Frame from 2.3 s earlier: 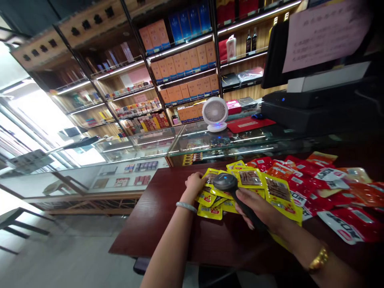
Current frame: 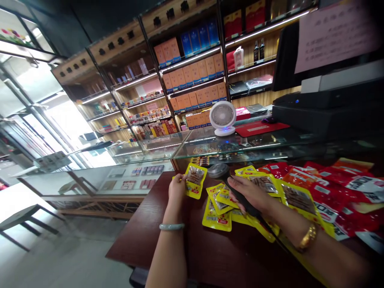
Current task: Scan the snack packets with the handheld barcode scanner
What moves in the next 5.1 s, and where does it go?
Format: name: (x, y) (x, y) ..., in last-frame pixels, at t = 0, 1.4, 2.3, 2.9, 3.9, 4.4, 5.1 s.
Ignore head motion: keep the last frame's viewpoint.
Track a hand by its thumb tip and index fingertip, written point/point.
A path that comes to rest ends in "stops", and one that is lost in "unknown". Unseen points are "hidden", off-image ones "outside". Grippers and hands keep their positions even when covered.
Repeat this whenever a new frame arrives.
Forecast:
black handheld barcode scanner: (229, 183) (226, 192) (225, 194) (229, 191) (228, 191) (229, 189) (230, 188)
yellow snack packet: (195, 179) hidden (180, 189) stops
yellow snack packet: (217, 197) (197, 183) (183, 179) (183, 179) hidden hidden hidden
yellow snack packet: (227, 197) (227, 197) (227, 197) (223, 202) (183, 178) stops
yellow snack packet: (217, 215) (217, 215) (217, 215) (217, 215) (217, 215) (217, 215) (225, 206)
right hand: (228, 178)/(231, 188) (224, 187)/(226, 195) (223, 189)/(226, 197) (226, 185)/(224, 192) (226, 186)/(228, 194) (226, 184)/(229, 193) (228, 182)/(230, 191)

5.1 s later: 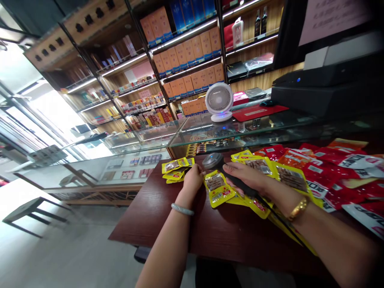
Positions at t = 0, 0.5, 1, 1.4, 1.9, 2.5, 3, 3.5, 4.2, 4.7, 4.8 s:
black handheld barcode scanner: (224, 171) (224, 172) (222, 174) (229, 172) (294, 196) (285, 205) (256, 206) (277, 204) (282, 200) (267, 205) (270, 205)
yellow snack packet: (218, 188) (203, 184) (199, 185) (181, 199) (182, 204) (168, 196) stops
yellow snack packet: hidden hidden hidden hidden (242, 193) (232, 188) (201, 197) (181, 200) stops
yellow snack packet: hidden hidden hidden hidden hidden hidden hidden hidden (230, 174) (171, 188) (170, 189)
left hand: (204, 173)/(202, 170) (194, 166)/(194, 169) (193, 166)/(193, 168) (178, 177)/(176, 179) (183, 174)/(180, 175) (225, 188)/(216, 184) (198, 195)/(190, 192) (213, 181)/(208, 181) (215, 178)/(214, 184) (160, 196)/(160, 200) (160, 198)/(157, 201)
right hand: (222, 166)/(224, 175) (222, 167)/(226, 177) (221, 171)/(221, 178) (226, 167)/(228, 176) (298, 196)/(297, 208) (290, 204)/(281, 212) (258, 204)/(257, 215) (282, 205)/(274, 213) (289, 200)/(284, 215) (272, 206)/(272, 219) (274, 204)/(273, 216)

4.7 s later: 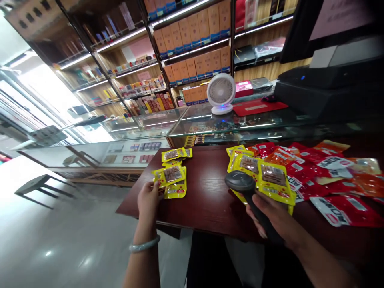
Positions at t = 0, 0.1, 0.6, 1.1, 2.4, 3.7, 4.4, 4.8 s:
black handheld barcode scanner: (248, 194) (250, 194) (278, 190) (277, 193) (230, 192) (250, 188) (232, 191) (262, 188)
yellow snack packet: (169, 175) (169, 176) (181, 172) (181, 172) (181, 172) (181, 172) (181, 172) hidden
yellow snack packet: (243, 189) (243, 189) (243, 189) (246, 188) (166, 169) (169, 169) hidden hidden
yellow snack packet: (247, 164) (247, 164) (247, 164) (247, 164) (247, 164) (215, 175) (169, 169) (171, 169)
left hand: (160, 181)/(159, 185) (159, 183)/(156, 185) (212, 176)/(207, 172) (237, 184)/(229, 181) (160, 176)/(151, 175) (207, 173)/(206, 174) (159, 168)/(154, 167) (210, 167)/(205, 166)
right hand: (251, 195)/(250, 205) (253, 194)/(251, 202) (282, 190)/(280, 202) (282, 195)/(279, 205) (232, 192)/(229, 196) (253, 186)/(254, 200) (234, 190)/(232, 196) (266, 188)/(262, 198)

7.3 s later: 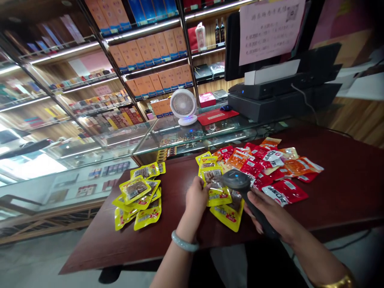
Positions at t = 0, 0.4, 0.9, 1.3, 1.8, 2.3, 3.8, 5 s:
black handheld barcode scanner: (244, 191) (221, 192) (205, 198) (203, 194) (220, 191) (232, 189) (224, 191) (232, 189)
yellow snack packet: (217, 189) (198, 193) (177, 194) (177, 193) (163, 179) (165, 180) hidden hidden
yellow snack packet: (208, 167) (208, 167) (208, 167) (208, 167) (208, 167) (208, 169) (146, 184) (148, 183)
left hand: (208, 186)/(204, 186) (191, 194)/(186, 196) (168, 193)/(164, 195) (168, 190)/(165, 192) (149, 186)/(155, 183) (200, 171)/(199, 175) (171, 169)/(166, 164) unknown
right hand: (246, 193)/(245, 200) (222, 192)/(225, 203) (207, 198)/(208, 206) (204, 194)/(203, 198) (222, 193)/(223, 202) (234, 189)/(235, 201) (225, 190)/(226, 200) (233, 189)/(232, 199)

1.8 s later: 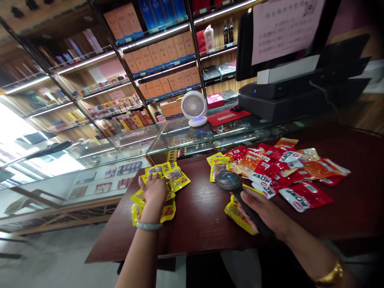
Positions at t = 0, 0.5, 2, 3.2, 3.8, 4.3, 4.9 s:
black handheld barcode scanner: (236, 191) (249, 190) (240, 191) (249, 189) (238, 188) (242, 189) (262, 194)
yellow snack packet: (219, 170) (221, 168) (163, 182) (164, 181) (164, 181) hidden hidden
yellow snack packet: (215, 159) (215, 159) (215, 159) hidden (211, 185) (163, 179) (164, 182)
yellow snack packet: (241, 215) (241, 215) (241, 215) (241, 215) (241, 215) (241, 215) (254, 206)
left hand: (163, 184)/(169, 182) (213, 171)/(211, 175) (184, 168)/(179, 164) unknown
right hand: (240, 192)/(240, 202) (252, 189)/(253, 201) (242, 190)/(243, 200) (251, 189)/(249, 199) (240, 184)/(238, 195) (244, 186)/(243, 198) (265, 192)/(263, 202)

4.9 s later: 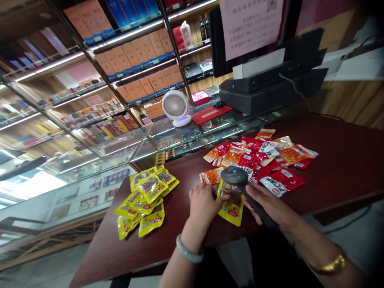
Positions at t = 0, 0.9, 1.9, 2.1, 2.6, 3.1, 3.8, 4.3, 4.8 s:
black handheld barcode scanner: (242, 187) (210, 196) (240, 179) (249, 177) (235, 163) (214, 160) (216, 164) (223, 155) (225, 154)
yellow snack packet: (231, 202) (184, 197) (177, 202) (177, 207) (165, 201) stops
orange snack packet: (211, 176) (211, 176) (211, 176) (211, 176) (216, 174) (193, 167) (190, 169) (184, 174) (184, 174)
left hand: (222, 195)/(213, 194) (181, 193)/(175, 194) (186, 183)/(178, 174) (182, 187)/(179, 177) (212, 177)/(204, 170) (196, 170)/(189, 166) (189, 172)/(183, 168) (209, 158)/(203, 158) (214, 156)/(205, 154)
right hand: (244, 186)/(245, 195) (210, 195)/(215, 204) (241, 178)/(241, 186) (251, 176)/(252, 185) (235, 161)/(237, 169) (212, 158)/(215, 165) (214, 161)/(216, 167) (220, 151)/(224, 158) (220, 149)/(224, 156)

